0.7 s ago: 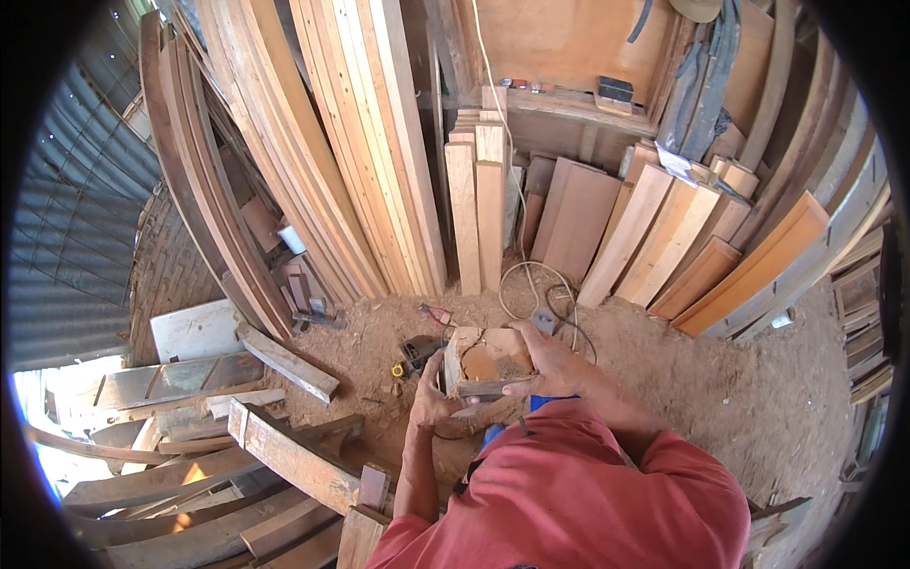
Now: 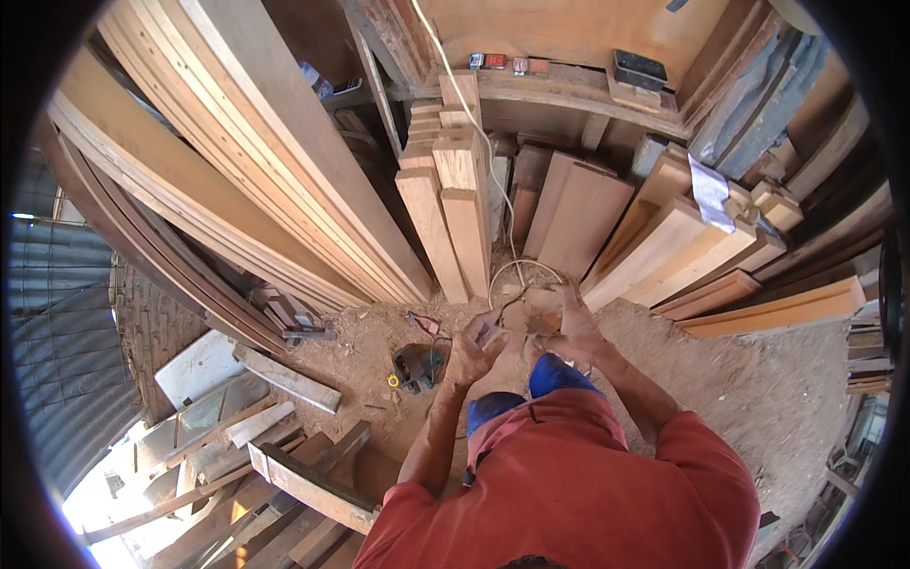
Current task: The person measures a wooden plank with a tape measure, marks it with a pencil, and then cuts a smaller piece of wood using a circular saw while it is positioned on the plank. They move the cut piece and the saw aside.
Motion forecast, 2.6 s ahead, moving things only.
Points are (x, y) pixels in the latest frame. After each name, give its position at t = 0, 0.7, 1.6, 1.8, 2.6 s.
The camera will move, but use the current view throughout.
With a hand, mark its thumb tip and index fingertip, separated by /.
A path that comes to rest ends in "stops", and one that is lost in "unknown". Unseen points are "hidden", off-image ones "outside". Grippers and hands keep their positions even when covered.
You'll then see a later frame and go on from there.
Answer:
small cut wooden block: (543, 313) (611, 284) (544, 197) (523, 189) hidden
white electrical cable: (473, 122) (473, 122) (353, 131) (348, 136) (347, 121)
left hand: (503, 336)/(493, 307) (467, 88)/(429, 90) (436, 280)/(441, 273) (441, 278)/(443, 272) (457, 259)/(459, 260)
right hand: (542, 337)/(555, 286) (601, 306)/(636, 282) (547, 218)/(567, 182) (529, 206)/(544, 172) (561, 313)/(568, 315)

